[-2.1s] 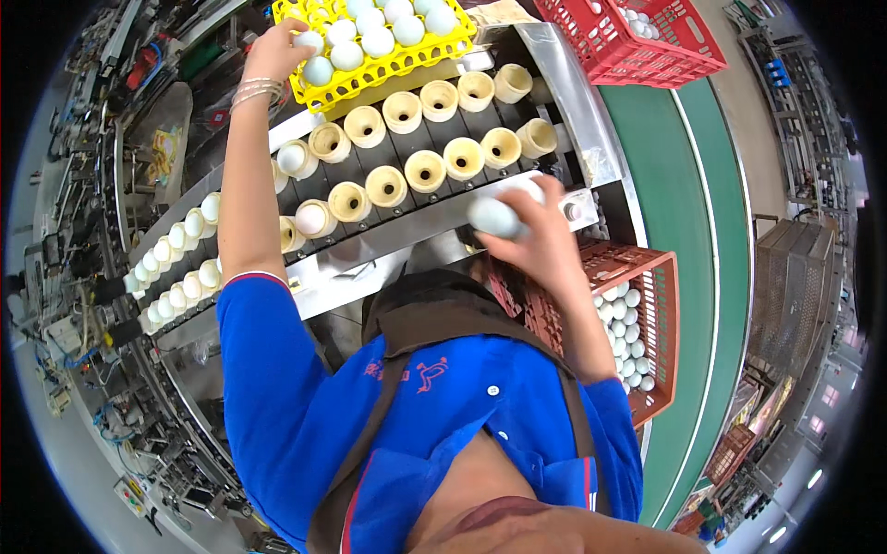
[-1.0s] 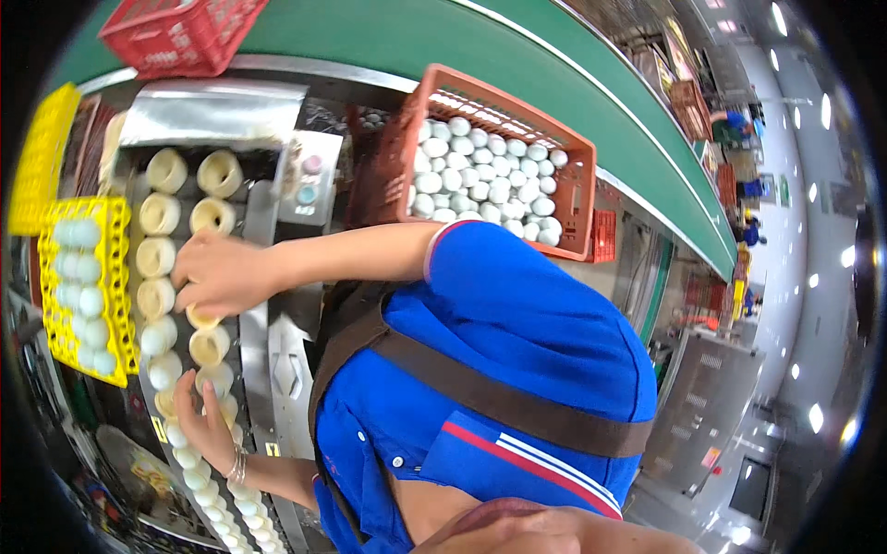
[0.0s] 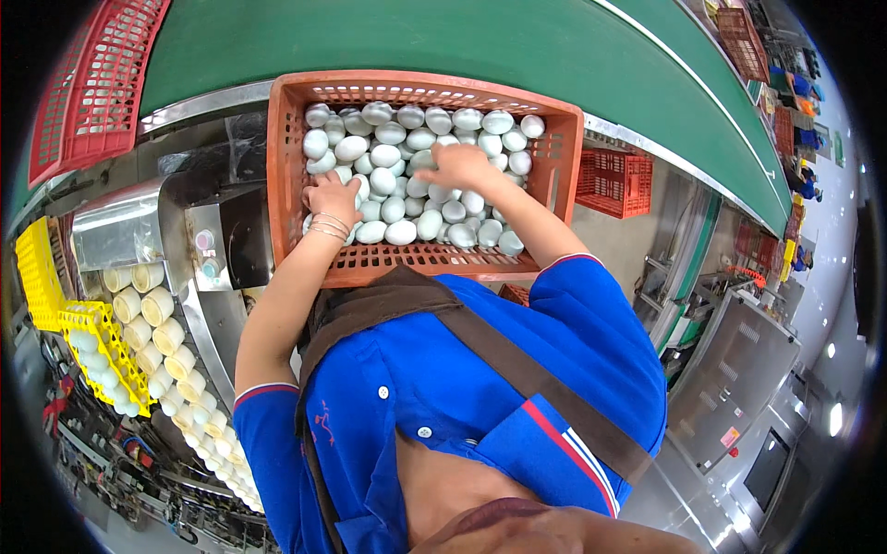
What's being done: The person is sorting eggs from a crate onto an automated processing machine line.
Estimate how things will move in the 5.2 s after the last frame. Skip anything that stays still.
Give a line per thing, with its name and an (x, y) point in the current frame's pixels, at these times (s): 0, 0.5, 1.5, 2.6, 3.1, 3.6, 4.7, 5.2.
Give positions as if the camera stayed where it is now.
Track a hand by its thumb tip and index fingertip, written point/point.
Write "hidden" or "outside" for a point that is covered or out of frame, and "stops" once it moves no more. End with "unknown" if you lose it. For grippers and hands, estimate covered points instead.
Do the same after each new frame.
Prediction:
handful of pale duck eggs: hidden (375, 169) (243, 471) hidden hidden hidden hidden hidden
handful of pale duck eggs: hidden (427, 180) (177, 404) hidden hidden hidden hidden hidden
handful of pale duck eggs: hidden hidden hidden hidden hidden hidden (209, 267) (164, 387)
left hand: (356, 214)/(349, 190) (390, 184)/(372, 157) (241, 460)/(232, 465) (213, 432)/(203, 417) (347, 225)/(342, 214) (365, 237)/(351, 210) (216, 423)/(202, 426) (209, 428)/(190, 427)
right hand: (430, 174)/(435, 158) (447, 213)/(427, 201) (199, 414)/(189, 410) (199, 327)/(185, 327) (375, 128)/(365, 111) (377, 155)/(379, 142) (239, 292)/(199, 265) (185, 392)/(176, 396)

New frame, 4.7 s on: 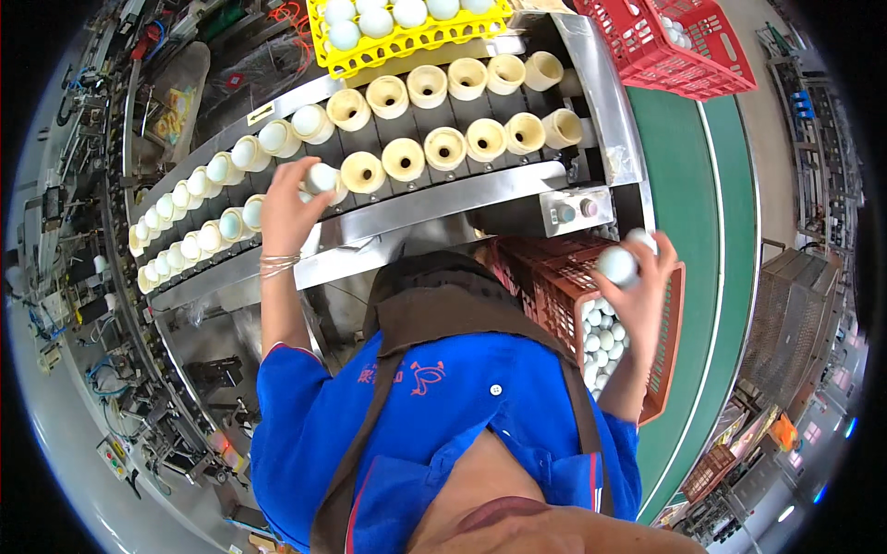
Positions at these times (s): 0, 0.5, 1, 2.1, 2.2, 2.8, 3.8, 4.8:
handful of pale duck eggs: (319, 180) (335, 176) (349, 173) hidden hidden hidden hidden hidden
handful of pale duck eggs: (626, 258) (392, 108) hidden hidden hidden hidden hidden hidden
handful of pale duck eggs: hidden hidden hidden hidden hidden (603, 290) (329, 159) hidden
handful of pale duck eggs: hidden hidden hidden hidden hidden (595, 327) (620, 253) hidden
left hand: (329, 190)/(315, 161) (348, 191)/(339, 153) (357, 183)/(354, 159) (594, 296)/(617, 284) (594, 295)/(616, 284) (595, 298)/(607, 285) (345, 171)/(324, 143) (309, 129)/(318, 101)
right hand: (595, 276)/(626, 246) (388, 145)/(377, 127) (359, 108)/(359, 103) (585, 334)/(600, 326) (583, 332)/(599, 324) (575, 324)/(590, 318) (594, 272)/(614, 238) (372, 101)/(386, 89)

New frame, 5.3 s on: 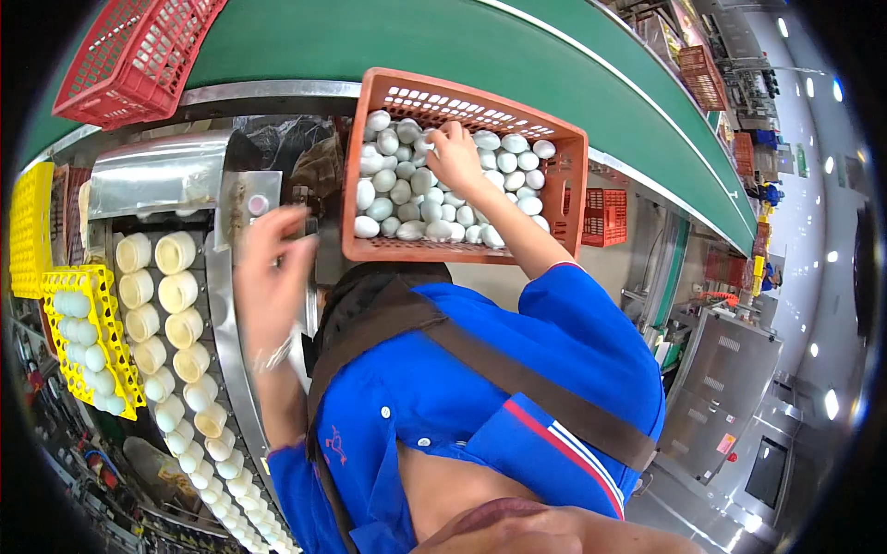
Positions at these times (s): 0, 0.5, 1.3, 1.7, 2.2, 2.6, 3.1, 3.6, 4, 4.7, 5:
handful of pale duck eggs: hidden hidden (412, 178) (370, 177) (219, 468) (208, 475) hidden hidden hidden hidden hidden
handful of pale duck eggs: hidden hidden (435, 158) (425, 127) (176, 365) (162, 401) hidden hidden hidden hidden hidden
handful of pale duck eggs: hidden hidden hidden hidden hidden hidden hidden hidden hidden (436, 139) (459, 145)
left hand: (303, 251)/(294, 223) (386, 207)/(390, 182) (405, 188)/(396, 182) (378, 200)/(359, 172) (227, 462)/(212, 464) (212, 465)/(195, 469) (211, 414)/(196, 405) (378, 221)/(371, 190) (417, 167)/(414, 134) (447, 143)/(431, 132) (456, 112)/(473, 125)
right hand: (429, 156)/(426, 135) (432, 177)/(426, 147) (432, 175)/(432, 145) (419, 152)/(413, 121) (205, 366)/(177, 368) (167, 399)/(161, 405) (171, 367)/(155, 372) (493, 166)/(495, 143) (505, 175)/(490, 156) (497, 183)/(486, 156) (503, 178)/(491, 150)

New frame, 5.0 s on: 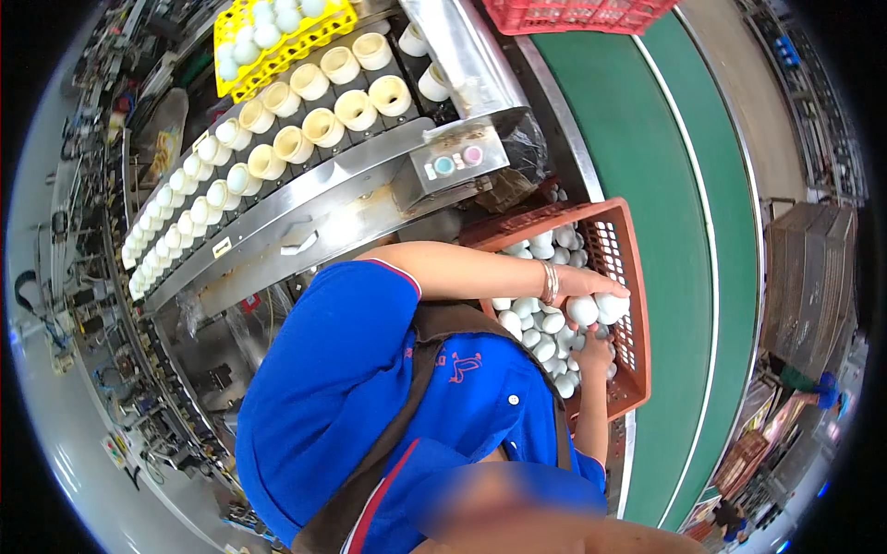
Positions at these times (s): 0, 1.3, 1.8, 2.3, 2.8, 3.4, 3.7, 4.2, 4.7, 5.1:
handful of pale duck eggs: (596, 307) (251, 115) hidden hidden hidden hidden hidden hidden hidden hidden
handful of pale duck eggs: (596, 334) (275, 100) hidden hidden hidden hidden hidden hidden hidden hidden
handful of pale duck eggs: hidden hidden hidden hidden hidden (597, 293) (559, 253) (274, 147) (253, 109) (264, 116)
handful of pale duck eggs: hidden hidden hidden hidden hidden hidden (553, 293) (596, 283) (315, 109) hidden
left hand: (622, 292)/(616, 310) (246, 114)/(250, 100) (299, 155)/(297, 142) (450, 194)/(468, 179) (539, 251)/(562, 236) (599, 291)/(617, 279) (575, 242)/(588, 234) (282, 156)/(275, 131) (257, 113)/(255, 98) (266, 123)/(261, 104)
right hand: (571, 355)/(590, 332) (270, 95)/(276, 84) (329, 87)/(328, 71) (572, 306)/(586, 304) (532, 295)/(555, 289) (524, 292)/(542, 289) (534, 290)/(557, 285) (629, 284)/(605, 258) (310, 136)/(302, 113) (284, 84)/(287, 74)

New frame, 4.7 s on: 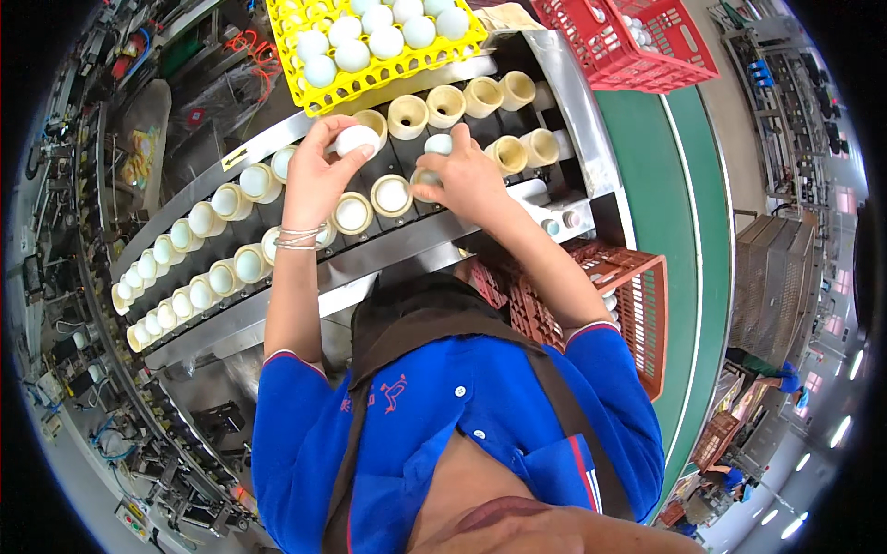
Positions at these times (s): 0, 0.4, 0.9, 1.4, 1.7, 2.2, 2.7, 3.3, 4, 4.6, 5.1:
handful of pale duck eggs: hidden hidden hidden hidden hidden (552, 346) (599, 276) (399, 166) hidden hidden hidden
handful of pale duck eggs: hidden hidden hidden hidden hidden (595, 334) (613, 313) (481, 120) hidden hidden hidden
left hand: (367, 148)/(357, 126) (347, 153)/(340, 128) (421, 167)/(418, 139) (553, 339)/(565, 324) (543, 349)/(556, 339) (541, 350)/(549, 341) (604, 265)/(608, 255) (420, 173)/(411, 146) (437, 132)/(433, 105) (562, 310)/(579, 302) (550, 298)/(568, 293)
right hand: (425, 186)/(418, 157) (379, 110)/(381, 98) (600, 246)/(607, 242) (592, 335)/(594, 329) (579, 352)/(582, 356) (586, 350)/(586, 337) (602, 324)/(617, 301) (463, 145)/(465, 122) (569, 172)/(567, 155) (574, 334)/(581, 317) (575, 333)/(575, 312)

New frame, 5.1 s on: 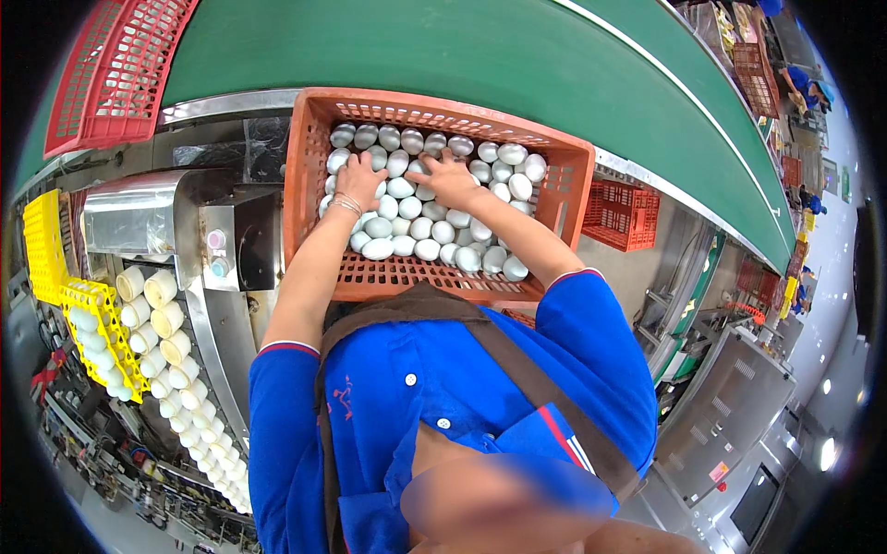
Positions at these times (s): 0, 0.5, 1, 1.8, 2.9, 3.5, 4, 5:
handful of pale duck eggs: hidden hidden (377, 186) (184, 376) hidden hidden hidden hidden
handful of pale duck eggs: hidden hidden (439, 174) (154, 311) hidden hidden hidden hidden
handful of pale duck eggs: hidden hidden hidden hidden hidden hidden (443, 180) (421, 162)
left hand: (372, 204)/(382, 176) (382, 207)/(373, 185) (377, 206)/(375, 184) (188, 376)/(178, 372) (307, 251)/(297, 231) (429, 201)/(439, 184) (408, 204)/(423, 188) (274, 200)/(283, 173)
right hand: (438, 189)/(409, 178) (444, 196)/(416, 185) (440, 187)/(419, 158) (179, 326)/(153, 314) (351, 144)/(357, 138) (454, 199)/(452, 163) (446, 217)/(432, 183) (418, 181)/(410, 148)

